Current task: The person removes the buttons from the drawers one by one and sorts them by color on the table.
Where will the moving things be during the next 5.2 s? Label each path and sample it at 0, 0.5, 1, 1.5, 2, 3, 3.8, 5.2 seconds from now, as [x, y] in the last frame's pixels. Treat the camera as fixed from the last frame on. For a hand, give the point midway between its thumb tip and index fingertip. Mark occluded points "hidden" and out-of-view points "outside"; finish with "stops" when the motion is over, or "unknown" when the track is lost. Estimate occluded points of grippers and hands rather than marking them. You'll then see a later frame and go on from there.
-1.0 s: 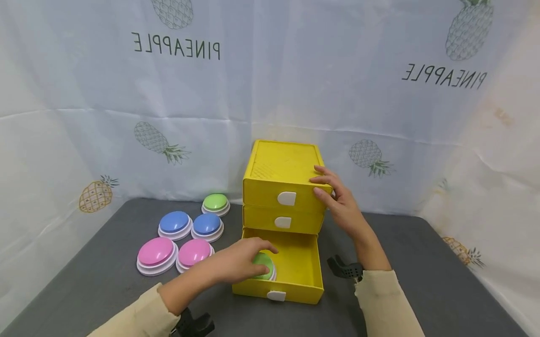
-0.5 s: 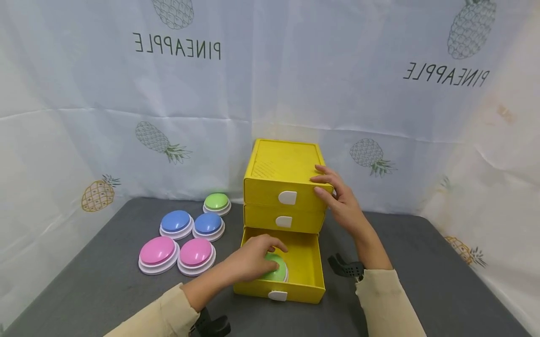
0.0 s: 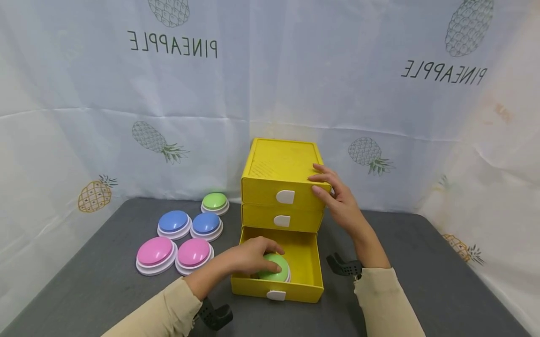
green button with white base: [274, 269] [274, 273] [278, 272] [241, 235] [197, 197] [188, 200] stops
left hand: [282, 266] [284, 267] [286, 271] [247, 229] [197, 187] [179, 193] [176, 195] [261, 304]

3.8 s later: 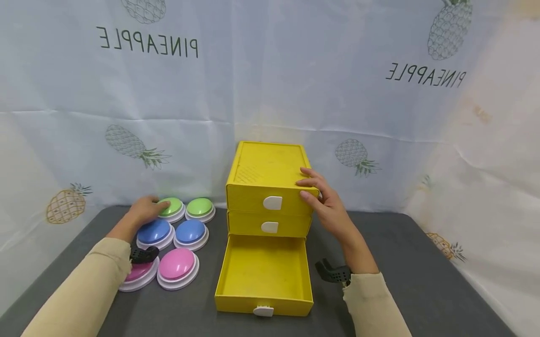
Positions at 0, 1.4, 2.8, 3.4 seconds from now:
yellow drawer with white handle: [265, 277] [265, 280] [269, 256] [268, 245]
left hand: [157, 203] [249, 319] [263, 271] [266, 251]

